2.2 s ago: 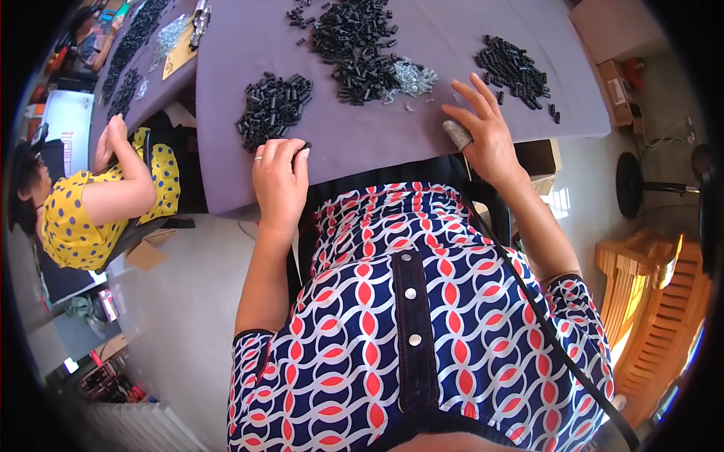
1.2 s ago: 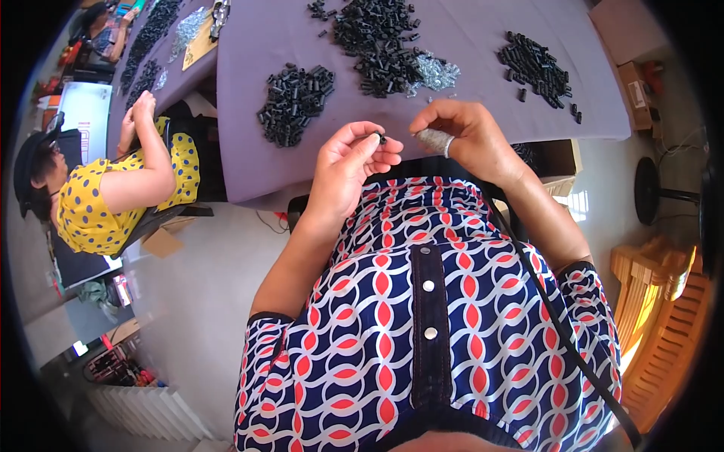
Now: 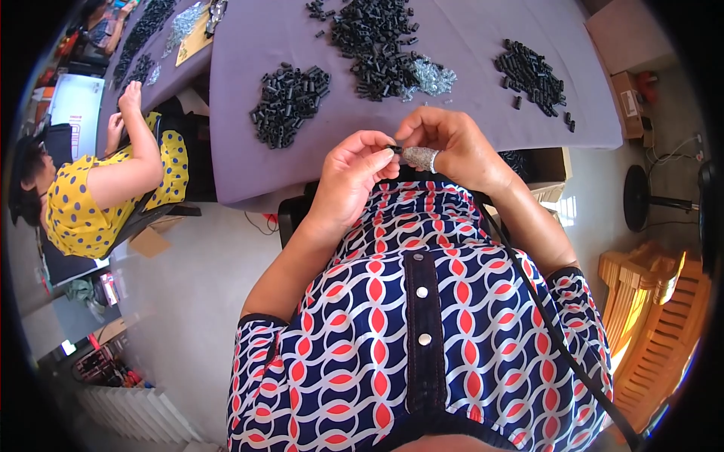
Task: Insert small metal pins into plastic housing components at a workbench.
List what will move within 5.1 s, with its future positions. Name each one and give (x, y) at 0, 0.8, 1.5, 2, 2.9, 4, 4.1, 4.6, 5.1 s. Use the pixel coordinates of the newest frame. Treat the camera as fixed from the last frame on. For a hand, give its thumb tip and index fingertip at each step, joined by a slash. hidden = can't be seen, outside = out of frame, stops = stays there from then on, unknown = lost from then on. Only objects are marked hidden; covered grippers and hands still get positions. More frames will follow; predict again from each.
black plastic housing: (395, 149) (391, 166) (347, 141) (379, 135) (386, 148) (398, 142) (399, 144) (406, 160) hidden
small black plastic insert: hidden hidden hidden (389, 129) (391, 146) hidden hidden hidden hidden
left hand: (381, 151)/(388, 142) (383, 164)/(390, 159) (340, 147)/(345, 143) (372, 141)/(374, 137) (383, 155)/(385, 147) (394, 151)/(395, 144) (396, 154)/(397, 147) (395, 157)/(411, 155) (341, 129)/(340, 120)
right hand: (406, 153)/(403, 141) (404, 168)/(399, 156) (381, 95)/(370, 87) (398, 133)/(388, 124) (403, 149)/(393, 141) (408, 156)/(390, 125) (405, 160)/(391, 133) (408, 167)/(393, 142) (450, 104)/(453, 78)

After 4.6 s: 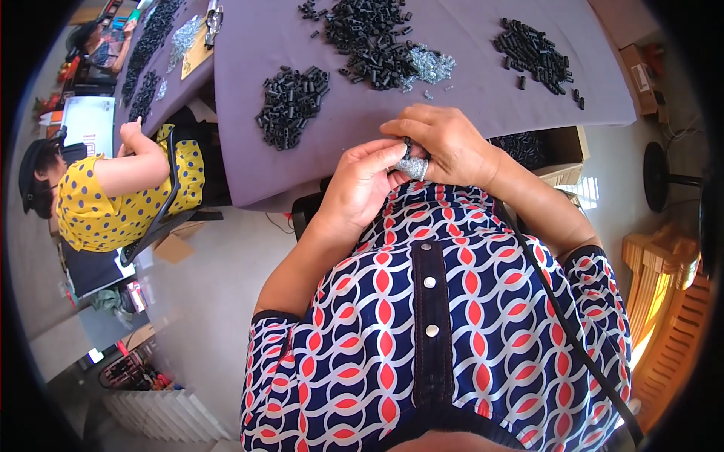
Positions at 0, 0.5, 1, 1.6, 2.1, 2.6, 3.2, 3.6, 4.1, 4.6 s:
black plastic housing: hidden hidden hidden hidden (340, 113) (369, 118) (382, 125) (392, 131) (381, 128) (400, 132)
left hand: (394, 144)/(412, 142) (340, 122)/(339, 114) (299, 121)/(296, 118) (296, 117)/(293, 112) (326, 111)/(331, 105) (359, 121)/(364, 116) (394, 144)/(395, 135) (390, 134)/(391, 122) (381, 133)/(383, 120) (392, 134)/(398, 127)
right hand: (410, 155)/(391, 130) (450, 89)/(449, 62) (488, 77)/(492, 54) (462, 101)/(451, 89) (469, 94)/(468, 88) (474, 99)/(467, 91) (405, 139)/(404, 132) (404, 137)/(400, 127) (476, 106)/(466, 92) (464, 107)/(456, 95)

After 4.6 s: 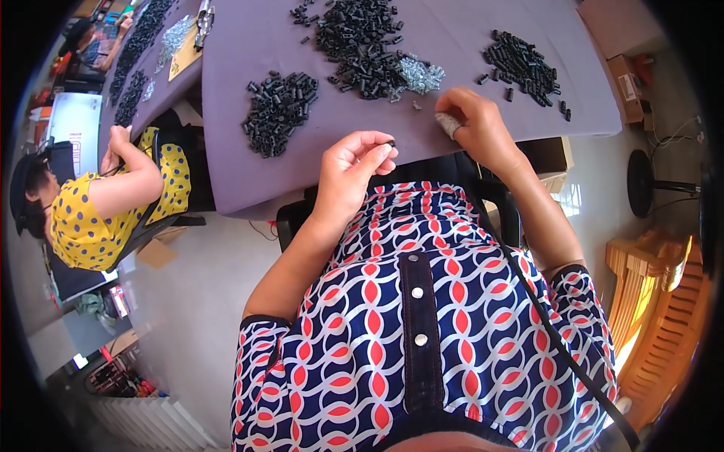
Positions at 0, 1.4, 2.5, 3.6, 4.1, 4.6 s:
black plastic housing: (391, 144) (333, 133) (374, 144) (384, 152) (380, 149) (375, 145)
left hand: (384, 146)/(389, 138) (328, 139)/(335, 131) (368, 147)/(372, 141) (380, 157)/(383, 153) (388, 161)/(390, 153) (374, 151)/(375, 144)
right hand: (453, 118)/(447, 106) (355, 92)/(347, 88) (388, 145)/(378, 137) (410, 140)/(393, 118) (401, 162)/(394, 148) (400, 145)/(404, 125)

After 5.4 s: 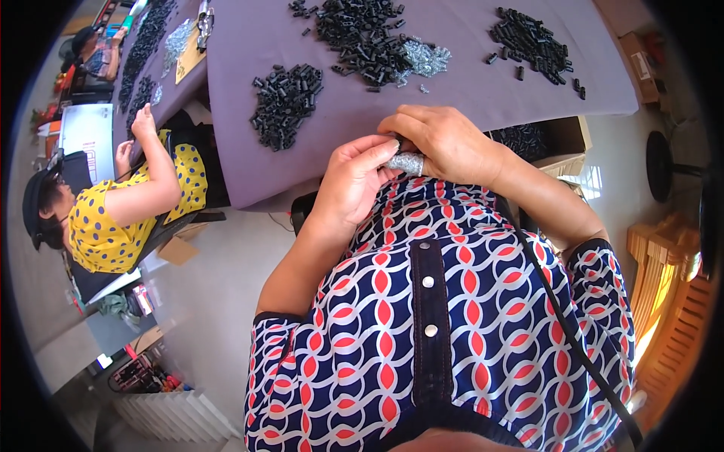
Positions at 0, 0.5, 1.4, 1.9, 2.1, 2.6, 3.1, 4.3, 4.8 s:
black plastic housing: (399, 142) (400, 146) (467, 96) (499, 74) stops
black plastic housing: hidden hidden hidden (362, 104) (362, 104) (362, 112) (346, 127) (374, 121) (381, 127)
left hand: (386, 142)/(400, 136) (389, 148)/(403, 145) (317, 110)/(313, 99) (337, 115)/(332, 100) (364, 112)/(360, 95) (363, 118)/(354, 112) (347, 129)/(345, 123) (362, 119)/(373, 108) (374, 131)/(376, 123)
right hand: (404, 154)/(390, 131) (401, 158)/(395, 135) (483, 70)/(482, 41) (417, 111)/(377, 91) (428, 113)/(393, 88) (425, 113)/(395, 96) (378, 118)/(374, 112) (403, 125)/(391, 110) (430, 110)/(423, 98)

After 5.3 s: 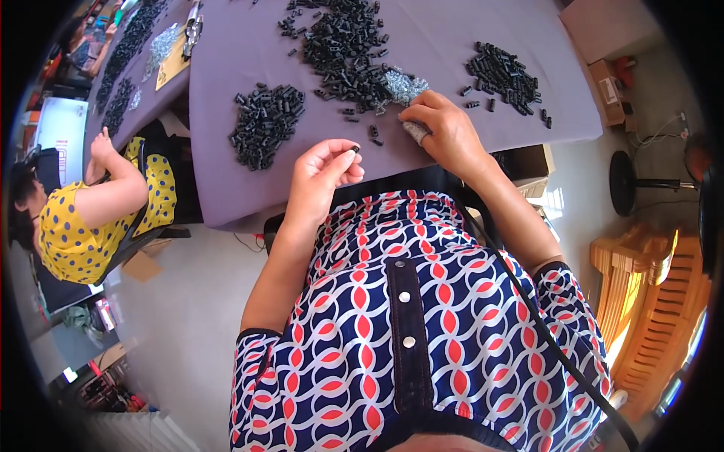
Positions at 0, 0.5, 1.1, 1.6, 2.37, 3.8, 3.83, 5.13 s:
black plastic housing: (355, 148) (358, 151) (355, 149) (357, 146) hidden (374, 126) (375, 128) (342, 152)
left hand: (348, 153)/(354, 146) (351, 156)/(357, 149) (348, 154)/(356, 147) (350, 151)/(356, 145) (386, 122)/(394, 110) (370, 126)/(374, 119) (371, 129)/(376, 123) (336, 157)/(342, 149)
right hand: (420, 128)/(408, 115) (423, 124)/(415, 112) (427, 134)/(417, 119) (426, 113)/(420, 103) (423, 113)/(415, 105) (422, 119)/(417, 106) (419, 121)/(415, 108) (402, 150)/(396, 139)

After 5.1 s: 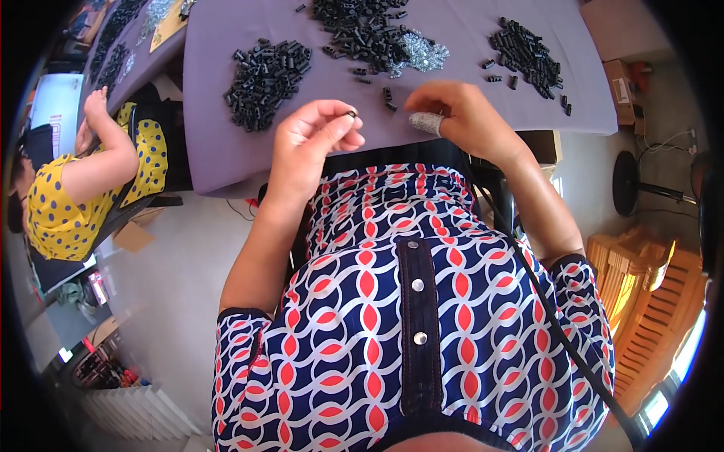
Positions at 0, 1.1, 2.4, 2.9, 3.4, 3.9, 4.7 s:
black plastic housing: (352, 114) (380, 112) (380, 94) (394, 103) (392, 112) (393, 116) (394, 123)
left hand: (344, 119)/(351, 111) (373, 119)/(377, 109) (370, 102)/(376, 95) (375, 103)/(386, 100) (375, 104)/(398, 103) (384, 124)/(398, 119) (376, 116)/(401, 118)
right hand: (418, 118)/(411, 105) (399, 120)/(386, 105) (406, 110)/(400, 63) (396, 123)/(372, 82) (385, 132)/(369, 86) (398, 141)/(378, 101) (396, 144)/(368, 89)

